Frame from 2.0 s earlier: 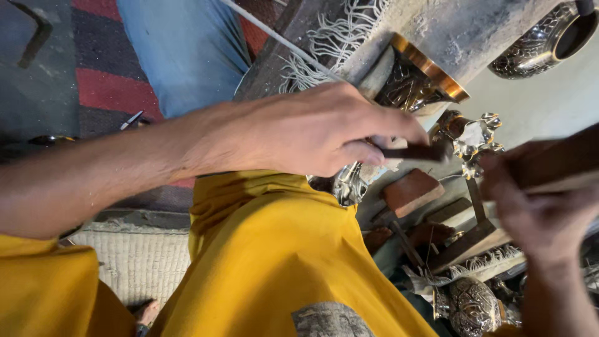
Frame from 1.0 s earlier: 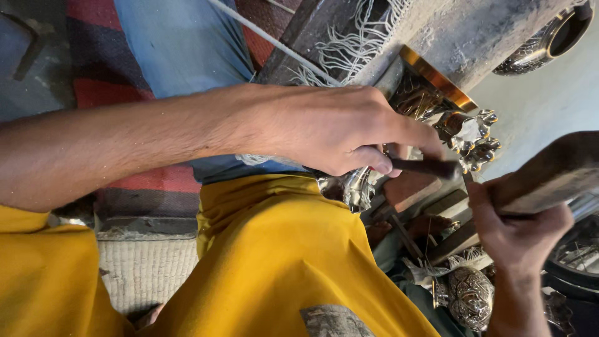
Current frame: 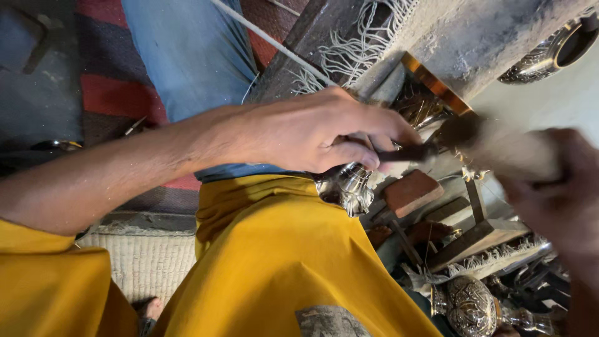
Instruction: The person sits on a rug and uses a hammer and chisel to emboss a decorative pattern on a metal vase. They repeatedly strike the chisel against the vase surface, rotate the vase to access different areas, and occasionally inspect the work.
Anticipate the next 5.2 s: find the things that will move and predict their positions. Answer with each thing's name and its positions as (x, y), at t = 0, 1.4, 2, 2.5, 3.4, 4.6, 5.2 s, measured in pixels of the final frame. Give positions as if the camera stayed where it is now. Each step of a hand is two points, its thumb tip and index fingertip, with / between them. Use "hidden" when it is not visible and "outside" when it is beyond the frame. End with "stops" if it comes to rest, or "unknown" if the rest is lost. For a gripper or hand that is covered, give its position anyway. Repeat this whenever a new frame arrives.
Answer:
dark metal chisel: (402, 154) (416, 115) (389, 116) (380, 142) (405, 124) (327, 83) (341, 84)
wooden mallet bar: (510, 152) (488, 128) (432, 139) (397, 160) (474, 136) (430, 2) (431, 11)
left hand: (376, 163)/(420, 139) (380, 130)/(428, 103) (335, 105)/(385, 102) (343, 107)/(396, 108) (365, 116)/(422, 106) (330, 108)/(320, 68) (338, 109)/(336, 68)
right hand: (512, 165)/(530, 153) (433, 138)/(459, 133) (379, 137)/(397, 137) (348, 157)/(361, 160) (434, 133)/(472, 123) (457, 51)/(461, 43) (461, 53)/(467, 43)

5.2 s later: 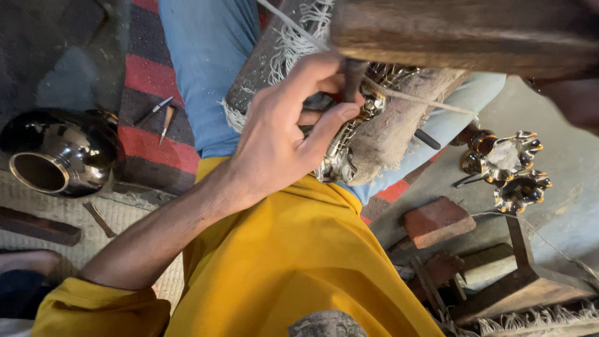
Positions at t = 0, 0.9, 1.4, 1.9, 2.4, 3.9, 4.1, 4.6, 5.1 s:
dark metal chisel: (352, 82) (418, 119) (419, 116) (385, 79) (364, 92) (430, 168) (432, 172) (434, 158) (414, 124)
wooden mallet bar: (468, 36) (580, 158) (556, 111) (579, 38) (502, 38) (587, 151) outside outside outside
left hand: (349, 109)/(347, 65) (387, 137)/(439, 96) (389, 134)/(430, 101) (374, 115)/(388, 66) (366, 127)/(363, 79) (397, 184)/(449, 157) (403, 182)/(457, 166) (403, 175)/(454, 154) (392, 149)/(423, 102)
right hand: (502, 76)/(510, 67) (578, 134)/(574, 134) (523, 141)/(543, 134) (530, 92)/(545, 78) (538, 86)/(556, 75) (552, 185)/(591, 180) (574, 190)/outside (545, 177)/(567, 177) outside

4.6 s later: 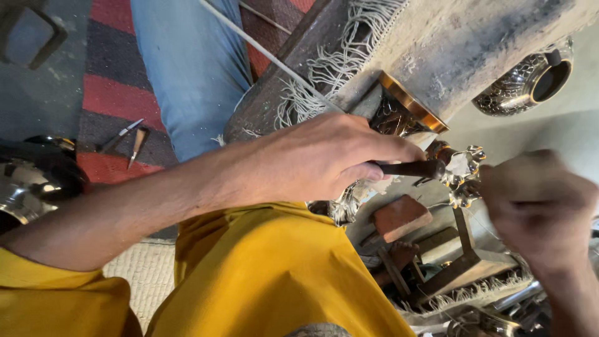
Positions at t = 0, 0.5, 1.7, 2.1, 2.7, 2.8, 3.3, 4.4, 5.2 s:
dark metal chisel: (404, 169) (388, 141) (300, 113) (261, 90) (233, 75) (223, 48) (346, 96) (346, 100) (336, 96)
wooden mallet bar: (529, 185) (582, 123) (363, 55) (348, 11) (463, 65) (440, 54) (467, 80) (397, 84) (413, 77)
engraved metal vase with gold base and fluted rim: (393, 122) (393, 122) (393, 122) (393, 122) (340, 104) (341, 106) (373, 99) stops
left hand: (378, 185)/(421, 167) (369, 163)/(395, 120) (305, 133)/(305, 101) (278, 110)/(262, 79) (262, 89)/(233, 63) (250, 60)/(217, 20) (333, 123)/(353, 79) (326, 115)/(358, 85) (317, 116)/(345, 81)
right hand: (484, 176)/(500, 176) (520, 156)/(537, 163) (424, 78)/(434, 50) (407, 79)/(442, 43) (407, 63)/(440, 46) (388, 69)/(419, 52) (416, 89)/(438, 78) (374, 121)/(386, 120) (373, 118)/(388, 124)

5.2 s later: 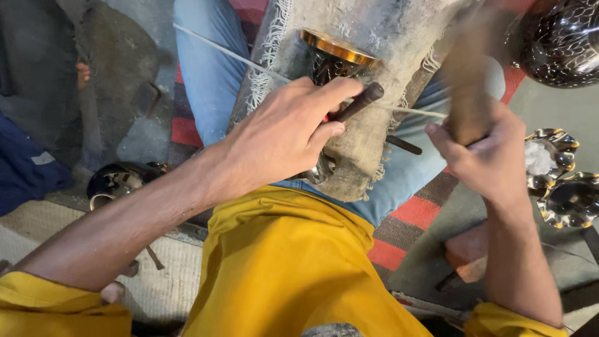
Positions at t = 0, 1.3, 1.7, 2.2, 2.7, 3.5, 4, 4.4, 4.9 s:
dark metal chisel: (356, 105) (375, 166) (384, 130) (389, 139) (379, 126) (353, 93) (391, 124) (416, 167) (446, 154)
wooden mallet bar: (470, 80) (425, 185) (508, 174) (488, 160) (518, 115) (493, 45) (535, 83) (597, 200) outside
left hand: (341, 128)/(361, 89) (343, 153)/(399, 157) (351, 141)/(395, 119) (344, 136)/(406, 124) (354, 138)/(386, 113) (345, 123)/(350, 82) (361, 143)/(392, 114) (377, 166)/(426, 163) (409, 171)/(470, 142)
right hand: (430, 133)/(452, 137) (401, 194)/(412, 200) (438, 184)/(447, 185) (441, 166)/(457, 170) (457, 154)/(472, 157) (483, 100)/(514, 75) (458, 155)/(481, 158) (469, 194)/(479, 202) (498, 207)/(516, 212)

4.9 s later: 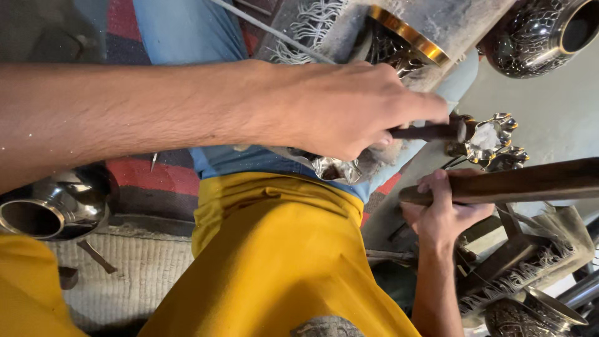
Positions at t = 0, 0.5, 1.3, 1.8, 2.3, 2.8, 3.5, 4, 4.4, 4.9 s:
dark metal chisel: (423, 133) (422, 156) (392, 115) (381, 115) (408, 130) (414, 173) (414, 200) (427, 184) (418, 175) (387, 117)
wooden mallet bar: (515, 184) (529, 190) (563, 73) (576, 72) (583, 123) (506, 199) (566, 268) (593, 223) (563, 208) (589, 51)
left hand: (389, 147)/(444, 123) (381, 155)/(443, 150) (371, 140)/(400, 108) (369, 138)/(392, 92) (382, 152)/(425, 117) (375, 176)/(428, 166) (377, 183)/(435, 197) (387, 185)/(444, 182) (388, 177)/(442, 170) (368, 143)/(395, 101)
right hand: (436, 171)/(448, 174) (454, 181)/(476, 177) (489, 136)/(520, 106) (519, 101)/(524, 93) (516, 139)/(525, 142) (476, 186)/(477, 194) (496, 204)/(536, 213) (534, 197)/(555, 191) (526, 182)/(551, 183) (526, 122)/(539, 110)

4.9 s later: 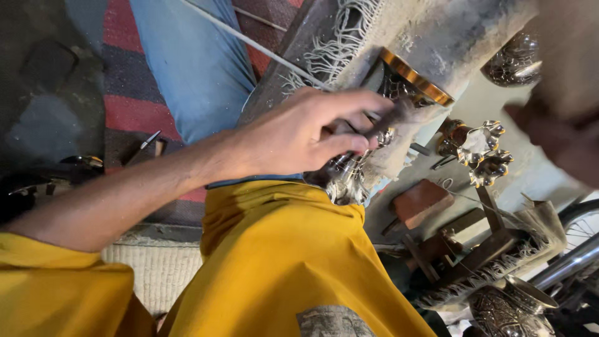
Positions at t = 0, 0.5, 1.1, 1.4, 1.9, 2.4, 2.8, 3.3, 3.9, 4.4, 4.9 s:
dark metal chisel: (384, 124) (356, 107) (401, 162) (400, 159) (414, 132) (403, 141) (379, 134) (388, 129) (339, 94) (333, 92) (366, 98)
wooden mallet bar: (569, 56) (463, 74) (548, 137) (555, 192) (519, 160) (428, 161) (434, 150) (437, 132) (447, 82) (456, 34) (427, 50)
left hand: (365, 148)/(392, 108) (356, 133)/(364, 92) (369, 167)/(419, 153) (370, 161)/(419, 149) (380, 147)/(426, 122) (348, 132)/(409, 121) (332, 126)/(378, 123) (336, 119)/(383, 116) (333, 117)/(342, 84) (331, 117)/(330, 81) (349, 118)/(368, 81)
right hand: (510, 122)/(522, 110) (502, 116)/(509, 91) (502, 168)/(513, 171) (512, 174)/(514, 183) (458, 185)/(477, 182) (371, 165)/(387, 162) (382, 148)/(397, 149) (400, 142)/(419, 134) (427, 81)/(441, 83) (427, 75)/(441, 74) (449, 88)/(458, 88)

